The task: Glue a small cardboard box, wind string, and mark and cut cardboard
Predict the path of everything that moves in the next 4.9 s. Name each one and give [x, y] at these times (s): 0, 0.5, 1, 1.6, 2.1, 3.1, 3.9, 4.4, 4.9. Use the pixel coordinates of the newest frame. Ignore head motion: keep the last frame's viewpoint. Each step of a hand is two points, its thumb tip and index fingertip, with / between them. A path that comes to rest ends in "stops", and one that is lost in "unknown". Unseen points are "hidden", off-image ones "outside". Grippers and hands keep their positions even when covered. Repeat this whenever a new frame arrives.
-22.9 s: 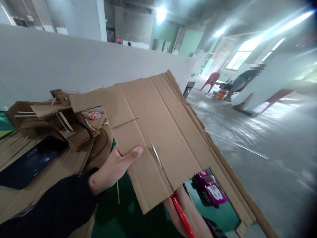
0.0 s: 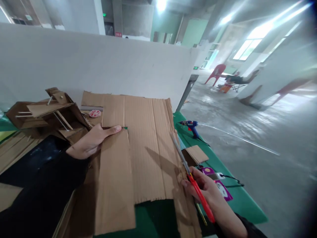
large notched cardboard sheet: [148, 142] [181, 120] [167, 137] [151, 155] stops
red and yellow scissors: [189, 173] [232, 181] [203, 179] [178, 177] [173, 174] stops
rectangular cardboard piece: [116, 180] [117, 202] [119, 212] [135, 170] [136, 172] [137, 168] stops
left hand: [121, 127]/[123, 126] [149, 162]/[150, 150] [149, 177]/[147, 183] [133, 128]/[133, 132] [139, 217]/[142, 169] [136, 198]/[145, 168] stops
right hand: [181, 183]/[186, 181] [205, 179]/[209, 172] unknown

